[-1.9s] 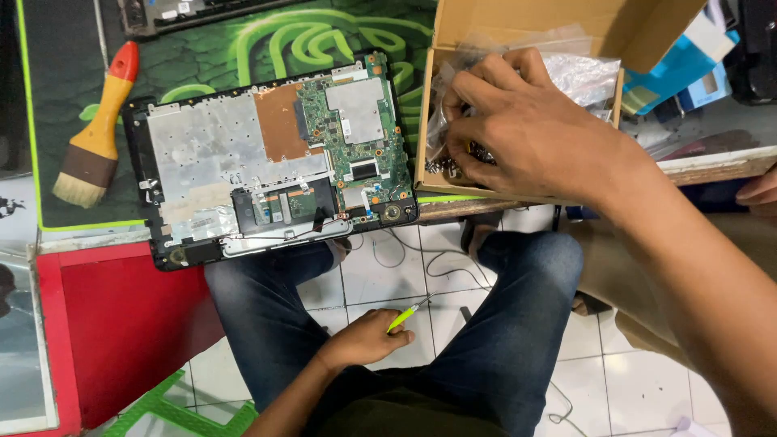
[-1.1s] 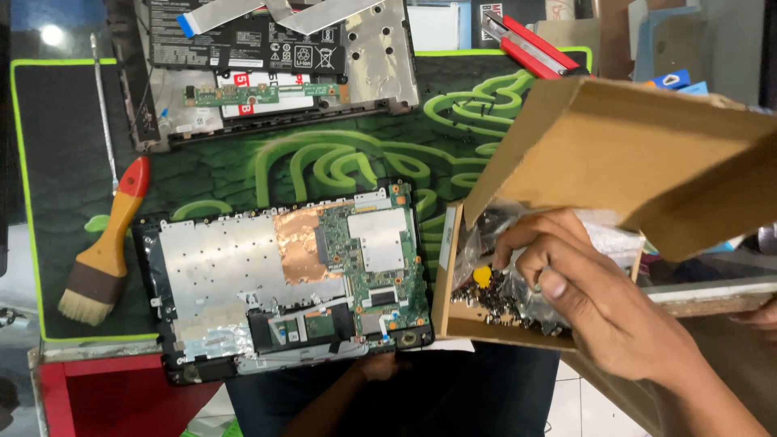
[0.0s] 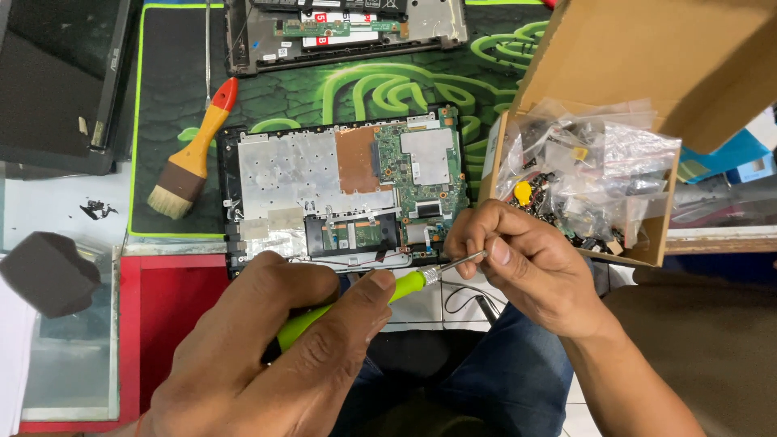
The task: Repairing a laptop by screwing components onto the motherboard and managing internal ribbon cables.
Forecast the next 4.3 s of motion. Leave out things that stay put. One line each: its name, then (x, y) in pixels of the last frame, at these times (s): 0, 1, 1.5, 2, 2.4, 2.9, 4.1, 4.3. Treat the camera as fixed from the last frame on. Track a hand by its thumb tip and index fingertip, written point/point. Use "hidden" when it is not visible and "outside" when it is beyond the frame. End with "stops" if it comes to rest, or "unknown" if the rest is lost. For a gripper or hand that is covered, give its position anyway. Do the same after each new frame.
green-handled screwdriver: (382, 293) (351, 106) hidden hidden hidden hidden hidden hidden
left hand: (348, 297)/(391, 288) (333, 92)/(303, 119) (344, 113)/(338, 115) (338, 128)/(348, 140) (344, 127)/(367, 131) (361, 141)/(362, 108) (343, 122)/(349, 138) (318, 122)/(336, 128)
right hand: (492, 245)/(479, 258) (377, 173)/(381, 141) (377, 173)/(382, 140) (377, 172)/(382, 139) (376, 174)/(384, 145) (375, 176)/(381, 136) stops

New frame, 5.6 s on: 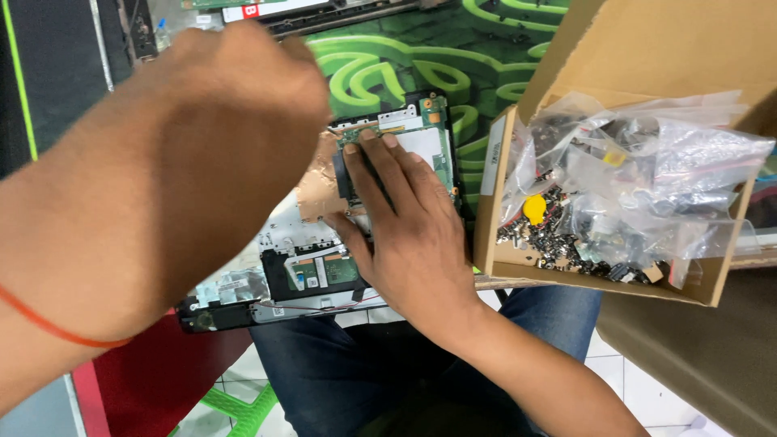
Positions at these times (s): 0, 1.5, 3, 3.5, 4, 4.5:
green-handled screwdriver: hidden (291, 116) hidden hidden (479, 398) hidden
tiny screw: hidden hidden (591, 314) (592, 326) (562, 309) hidden
left hand: (234, 140)/(256, 178) (291, 97)/(230, 118) unknown
right hand: (332, 210)/(351, 152) (537, 244)/(557, 261) (610, 316)/(601, 280) (605, 327)/(609, 293) (555, 283)/(558, 247) (340, 292)/(370, 206)

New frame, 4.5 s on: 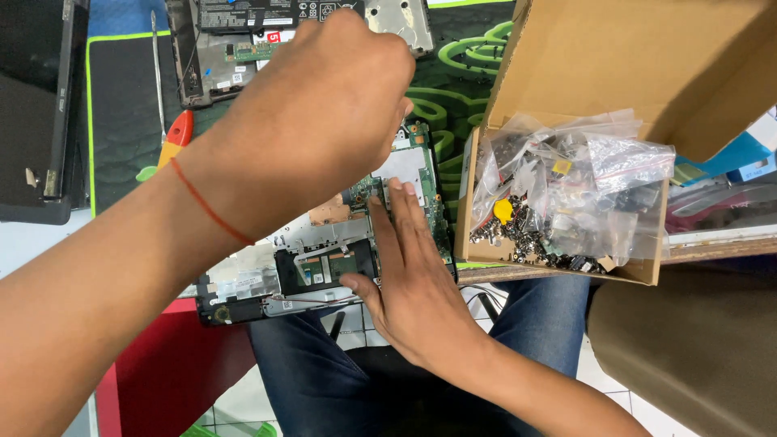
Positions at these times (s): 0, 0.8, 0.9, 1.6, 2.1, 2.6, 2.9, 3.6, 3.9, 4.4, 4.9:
green-handled screwdriver: hidden hidden hidden hidden hidden hidden hidden hidden (326, 130) (269, 308) (91, 369)
laptop chassis with motherboard: (325, 225) (325, 225) (325, 225) (325, 225) (325, 225) (325, 225) (325, 225) (325, 225) (325, 225) (271, 253) outside
left hand: (397, 104)/(366, 94) (365, 104)/(377, 95) (362, 106)/(380, 97) (394, 121)/(404, 124) (398, 125)/(398, 128) (392, 112)/(402, 116) (402, 134)/(416, 122) (400, 122)/(431, 113) (341, 195)/(267, 178) (288, 322)/(266, 282) (202, 379)/(122, 377)
right hand: (346, 274)/(371, 203) (332, 205)/(401, 144) (332, 204)/(403, 145) (339, 204)/(401, 151) (343, 205)/(401, 153) (337, 204)/(403, 149) (350, 201)/(398, 157) (377, 202)/(410, 160) (392, 186)/(428, 136) (392, 145)/(408, 141) outside/(387, 357)

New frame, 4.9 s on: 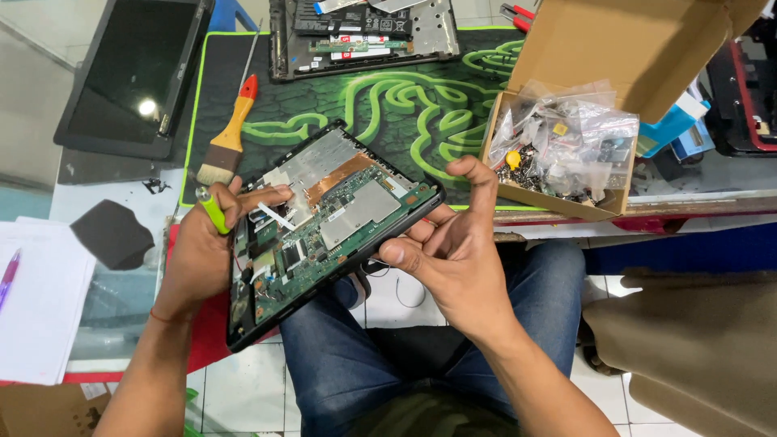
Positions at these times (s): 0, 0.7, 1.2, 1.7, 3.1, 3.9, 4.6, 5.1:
green-handled screwdriver: (212, 211) (192, 181) (371, 408) (390, 397) (370, 181) (388, 143) hidden hidden
laptop chassis with motherboard: (325, 225) (294, 246) (260, 253) (289, 235) (339, 139) (351, 122) (358, 101) (358, 101)
left hand: (282, 244)/(230, 225) (241, 260)/(213, 217) (345, 320)/(322, 343) (366, 307)/(349, 333) (369, 199)/(347, 190) (379, 160)/(353, 163) (422, 110)/(417, 120) (426, 139)/(456, 121)
right hand: (388, 246)/(443, 184) (387, 274)/(415, 252) (373, 292)/(393, 278) (390, 281)/(409, 267) (434, 177)/(452, 148) (425, 179)/(434, 152) (428, 178)/(435, 151) (435, 190)/(436, 167)

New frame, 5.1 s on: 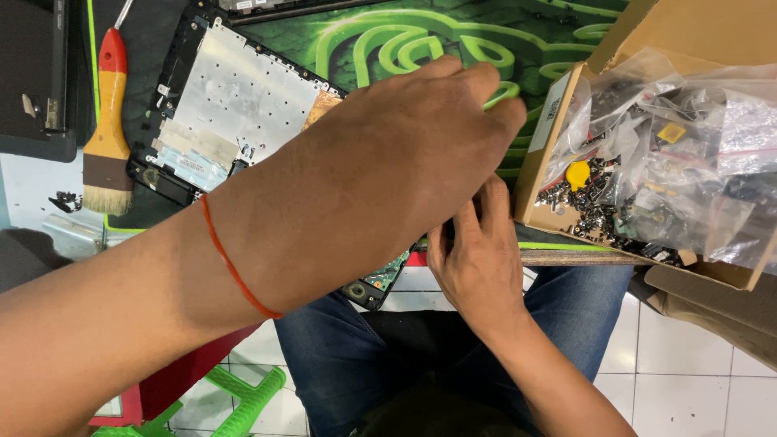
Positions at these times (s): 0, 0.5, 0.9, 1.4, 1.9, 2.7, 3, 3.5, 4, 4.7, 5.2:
green-handled screwdriver: hidden hidden (310, 251) (341, 335) (342, 272) (307, 278) (287, 290) (294, 287) (286, 290) (291, 289) (293, 292)
laptop chassis with motherboard: (285, 140) (285, 140) (253, 194) (255, 247) (295, 198) (318, 151) (307, 155) (323, 145) (327, 150) (330, 145) (320, 148)
left hand: (431, 164)/(485, 137) (406, 161)/(426, 168) (316, 321)/(273, 231) (331, 314)/(302, 308) (362, 268)/(320, 265) (374, 260)/(326, 236) (304, 237)/(281, 254) (376, 258)/(308, 237) (369, 274)/(344, 259) (377, 262)/(304, 270) (359, 268)/(289, 252)
right hand: (445, 211)/(448, 180) (439, 205)/(447, 175) (430, 207)/(441, 162) (436, 217)/(446, 169) (533, 281)/(517, 258) (621, 189)/(603, 186) (639, 192)/(608, 199) (651, 198)/(615, 187) (636, 209)/(613, 205) (616, 206)/(612, 205) (598, 191)/(637, 208)

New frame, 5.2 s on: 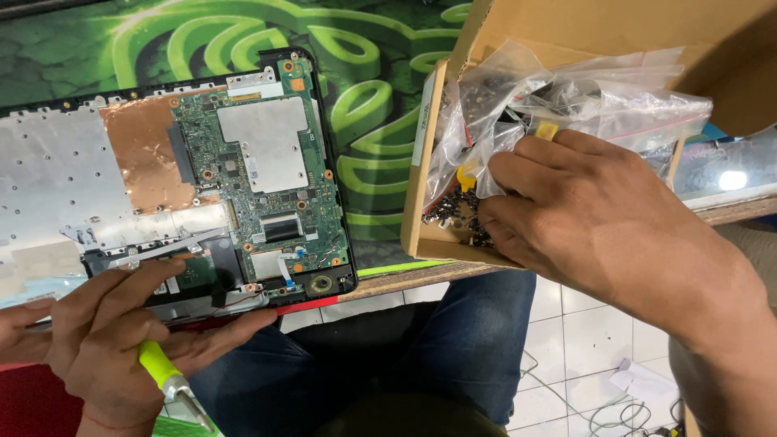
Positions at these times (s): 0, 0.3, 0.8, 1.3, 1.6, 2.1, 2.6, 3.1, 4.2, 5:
green-handled screwdriver: (166, 374) (174, 369) (126, 344) outside outside outside outside hidden hidden hidden
laptop chassis with motherboard: (158, 194) (148, 204) (136, 226) stops
tiny screw: hidden hidden (595, 284) (473, 416) (398, 417) (372, 423) (363, 359) hidden hidden hidden
left hand: (257, 316)/(150, 328) (265, 309)/(147, 330) (118, 365)/(119, 320) outside outside outside outside (282, 201)/(245, 231) (277, 217)/(280, 247) (389, 146)/(417, 129)
right hand: (490, 207)/(530, 221) (500, 218)/(513, 209) (614, 287)/(594, 308) outside/(474, 415) (390, 417)/(405, 415) (372, 421)/(368, 425) (371, 358)/(367, 363) (334, 299)/(354, 213) (313, 272)/(339, 201) (395, 259)/(353, 204)

